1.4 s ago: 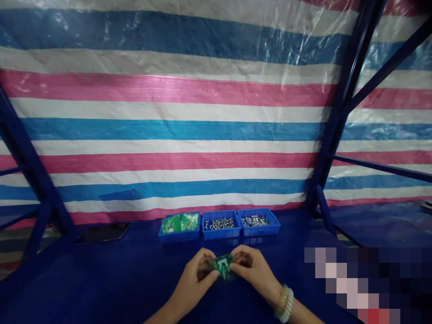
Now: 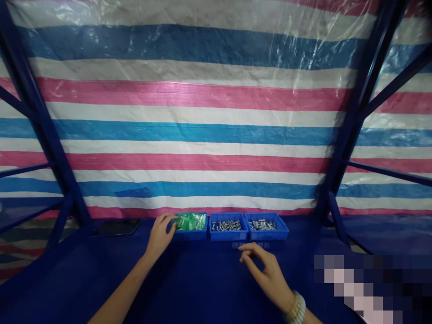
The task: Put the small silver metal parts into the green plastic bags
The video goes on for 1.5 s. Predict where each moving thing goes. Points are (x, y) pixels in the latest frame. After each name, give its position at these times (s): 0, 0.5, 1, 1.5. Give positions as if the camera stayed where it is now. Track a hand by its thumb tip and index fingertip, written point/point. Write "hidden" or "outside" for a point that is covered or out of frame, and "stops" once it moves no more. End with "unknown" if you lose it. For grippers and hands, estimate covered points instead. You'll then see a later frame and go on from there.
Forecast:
left hand: (176, 222)/(179, 219) (197, 235)/(190, 218) (197, 232)/(190, 213) (188, 232)/(188, 220)
right hand: (244, 255)/(239, 251) (244, 255)/(239, 253) (246, 253)/(240, 250) (254, 247)/(247, 242)

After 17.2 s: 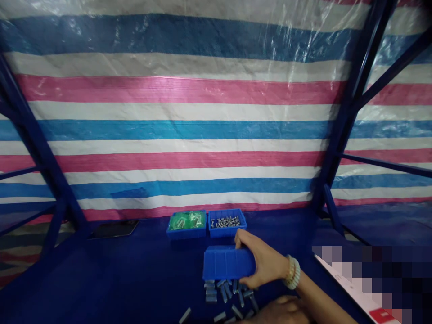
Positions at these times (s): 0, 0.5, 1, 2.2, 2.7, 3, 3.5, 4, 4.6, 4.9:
blue plastic bin: (228, 263) (228, 247) (261, 209) (268, 220) stops
blue plastic bin: (227, 222) (227, 222) (227, 222) (227, 222) (227, 222) (228, 223) (233, 245) (229, 248) (231, 243) (235, 243)
bunch of silver metal cylinders: (227, 289) (229, 282) (229, 282) (235, 283) (230, 286) stops
bunch of small silver bolts: (225, 221) (225, 221) (225, 221) (225, 221) (225, 221) (228, 223) (231, 245) (230, 262) (234, 278) (234, 278)
right hand: (244, 286)/(241, 253) (241, 269)/(244, 241) (271, 200)/(274, 190) (233, 206)/(232, 201) (226, 211)/(225, 207) (232, 207)/(232, 208) (247, 232)/(242, 233) (246, 244)/(240, 247) (248, 246)/(244, 252) (253, 252)/(249, 256)

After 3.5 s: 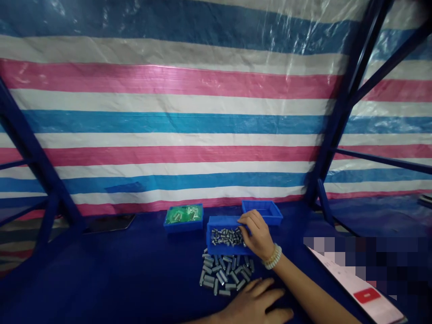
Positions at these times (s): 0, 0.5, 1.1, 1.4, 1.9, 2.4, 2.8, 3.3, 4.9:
blue plastic bin: (228, 237) (224, 239) (226, 233) (230, 232) (220, 201) (224, 213) (220, 212) stops
bunch of small silver bolts: (227, 237) (225, 251) (230, 270) stops
left hand: outside/(291, 313) outside/(293, 315) outside/(293, 315) outside/(293, 314) outside/(291, 314) (280, 323)/(282, 289) outside/(290, 303) outside/(291, 299) outside/(286, 296)
right hand: (242, 224)/(237, 225) (241, 235)/(235, 238) (243, 237)/(239, 242) (247, 242)/(243, 246) (231, 190)/(230, 189) (224, 203)/(224, 200) (234, 202)/(243, 202) (239, 211)/(244, 211) (196, 204)/(192, 204)

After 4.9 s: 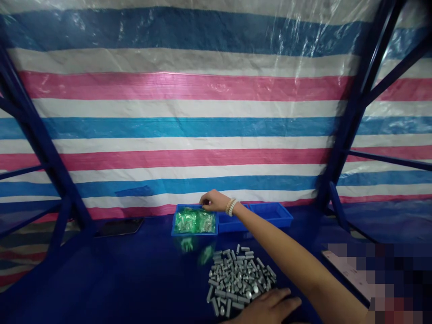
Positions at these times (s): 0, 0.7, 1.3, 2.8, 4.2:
blue plastic bin: (195, 221) (225, 230) (228, 234) (194, 224) (194, 224)
bunch of green plastic bags: (195, 221) (223, 259) (219, 281) (219, 281) (228, 275)
left hand: outside/(305, 307) outside outside/(306, 301) unknown
right hand: (205, 208)/(201, 208) (237, 223)/(234, 226) (243, 244)/(244, 252) (304, 238)/(294, 233) (236, 259)/(232, 247)

